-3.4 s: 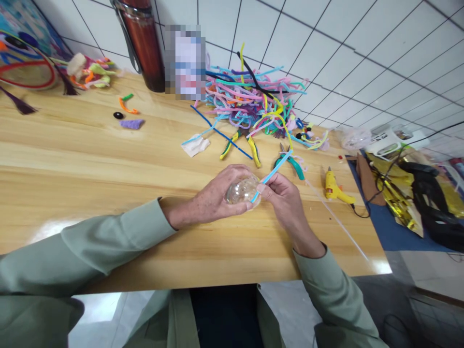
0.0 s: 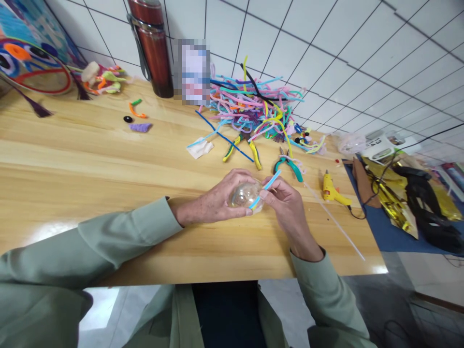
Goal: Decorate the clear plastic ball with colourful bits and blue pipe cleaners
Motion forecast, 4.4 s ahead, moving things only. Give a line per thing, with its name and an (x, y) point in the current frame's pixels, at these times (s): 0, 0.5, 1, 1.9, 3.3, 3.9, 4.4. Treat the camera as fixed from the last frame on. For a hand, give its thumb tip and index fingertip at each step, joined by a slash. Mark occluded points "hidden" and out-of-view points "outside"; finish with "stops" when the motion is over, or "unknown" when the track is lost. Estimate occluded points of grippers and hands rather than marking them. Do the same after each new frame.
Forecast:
clear plastic ball: (245, 195) (246, 196) (251, 195) (250, 198) (251, 198) (256, 194) (253, 192)
light blue pipe cleaner: (259, 198) (260, 198) (262, 198) (260, 201) (257, 208) (262, 203) (263, 199)
left hand: (252, 213)/(259, 185) (252, 218)/(261, 183) (249, 217)/(261, 180) (253, 220)/(261, 187) (252, 219)/(263, 184) (252, 220)/(260, 174) (254, 212)/(260, 173)
right hand: (259, 191)/(264, 194) (257, 196)/(264, 190) (259, 198)/(265, 183) (256, 201)/(260, 181) (260, 199)/(260, 183) (268, 187)/(267, 178) (270, 186)/(272, 185)

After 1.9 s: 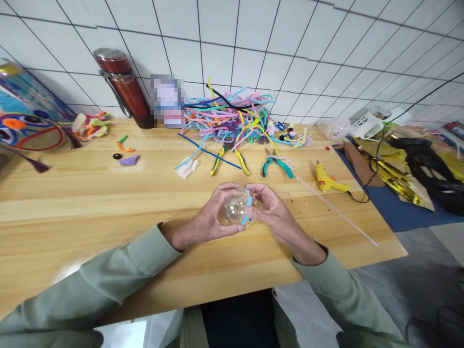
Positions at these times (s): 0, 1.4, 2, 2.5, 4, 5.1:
left hand: (245, 229)/(245, 194) (245, 227)/(248, 191) (245, 228)/(243, 182) stops
right hand: (243, 209)/(246, 188) (247, 206)/(246, 189) (254, 192)/(254, 183) (255, 191)/(259, 189) (258, 189)/(260, 194) (258, 189)/(261, 195)

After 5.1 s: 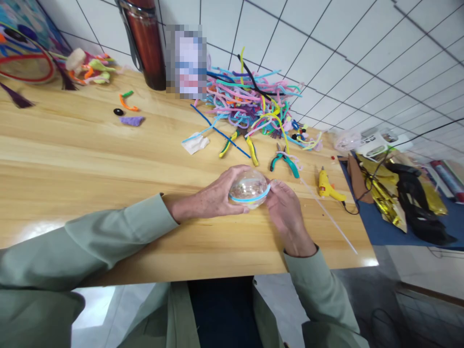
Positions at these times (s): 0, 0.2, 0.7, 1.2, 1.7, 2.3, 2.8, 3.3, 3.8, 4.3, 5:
clear plastic ball: (249, 189) (250, 189) (247, 191) (248, 192) (249, 193) (249, 196) (251, 198) (247, 199) (247, 189) (244, 184) (243, 180)
light blue pipe cleaner: (254, 199) (256, 200) (258, 198) (255, 202) (255, 202) (256, 194) (254, 196) (249, 204) (251, 195) (248, 187) (249, 186)
yellow hot glue gun: (326, 187) (326, 187) (326, 187) (326, 187) (326, 187) (326, 187) (326, 187) (326, 187) (323, 184) (344, 182) (290, 191)
left hand: (248, 212)/(253, 169) (247, 211)/(253, 169) (255, 210)/(252, 173) (250, 212)/(254, 176) (250, 218)/(257, 181) (251, 213)/(265, 187) (248, 212)/(262, 190) (246, 210)/(256, 190) (249, 203)/(259, 179) (247, 196)/(254, 170) (247, 196)/(257, 168)
right hand: (269, 181)/(269, 187) (271, 181)/(271, 185) (265, 185)/(267, 188) (262, 190)/(268, 181) (255, 197)/(263, 181) (250, 202)/(259, 184) (250, 205)/(258, 184) (300, 195)/(302, 181) (330, 195)/(325, 183) (327, 188)/(326, 185) (285, 200)/(280, 196)

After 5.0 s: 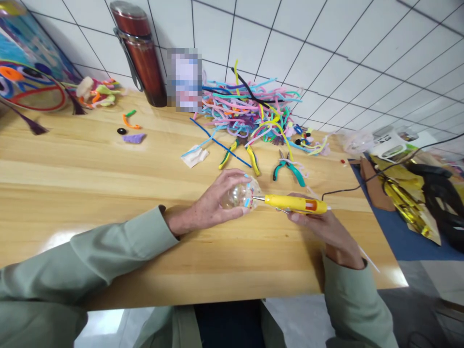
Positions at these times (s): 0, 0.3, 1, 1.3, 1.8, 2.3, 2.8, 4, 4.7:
right hand: (288, 215)/(284, 208) (282, 217)/(281, 212) (283, 216)/(282, 214) (282, 217)/(282, 216) (283, 216)/(285, 219) stops

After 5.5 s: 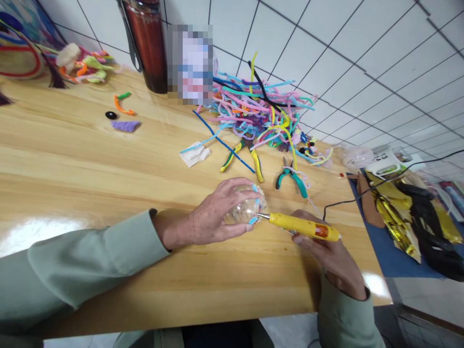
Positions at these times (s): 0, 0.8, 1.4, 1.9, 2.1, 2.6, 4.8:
clear plastic ball: (246, 205) (247, 209) (245, 207) (244, 208) (246, 213) (249, 226) (246, 221)
light blue pipe cleaner: (253, 220) (252, 223) (251, 219) (250, 219) (251, 224) (253, 241) (250, 238)
yellow hot glue gun: (302, 227) (353, 204) (343, 208) stops
left hand: (250, 224)/(265, 197) (246, 221)/(262, 199) (245, 221)/(261, 199) (244, 219)/(258, 199) (243, 223)/(259, 203) (247, 241)/(265, 218) (239, 241)/(258, 214)
right hand: (290, 233)/(292, 237) (347, 215)/(346, 207) (296, 221)/(294, 219) (323, 186)/(317, 182) (328, 189)/(322, 184) (287, 193)/(279, 190) unknown

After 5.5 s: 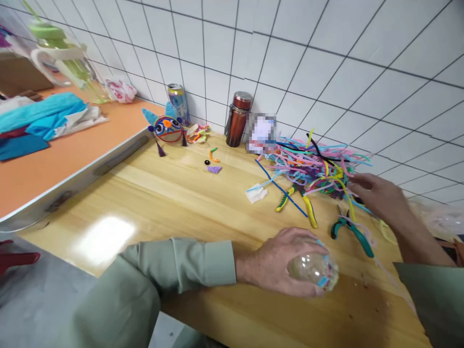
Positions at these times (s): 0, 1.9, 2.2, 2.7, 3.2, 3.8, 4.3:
clear plastic ball: (315, 270) (345, 243) (300, 248) (308, 268) (305, 265) (304, 258) (303, 257)
light blue pipe cleaner: (323, 280) (367, 258) (306, 253) (311, 278) (307, 277) (308, 270) (306, 268)
long translucent glue stick: outside outside outside outside (458, 337) (461, 343) outside
left hand: (324, 302)/(328, 256) (357, 286)/(353, 216) (306, 261)/(314, 233) (306, 280)/(321, 259) (297, 274)/(318, 257) (299, 267)/(320, 251) (298, 267)/(317, 249)
right hand: (347, 186)/(344, 181) (289, 225)/(285, 224) (391, 294)/(377, 284) (405, 289)/(399, 280) (386, 268)/(379, 263) (379, 277)/(373, 271) (351, 239)/(346, 234)

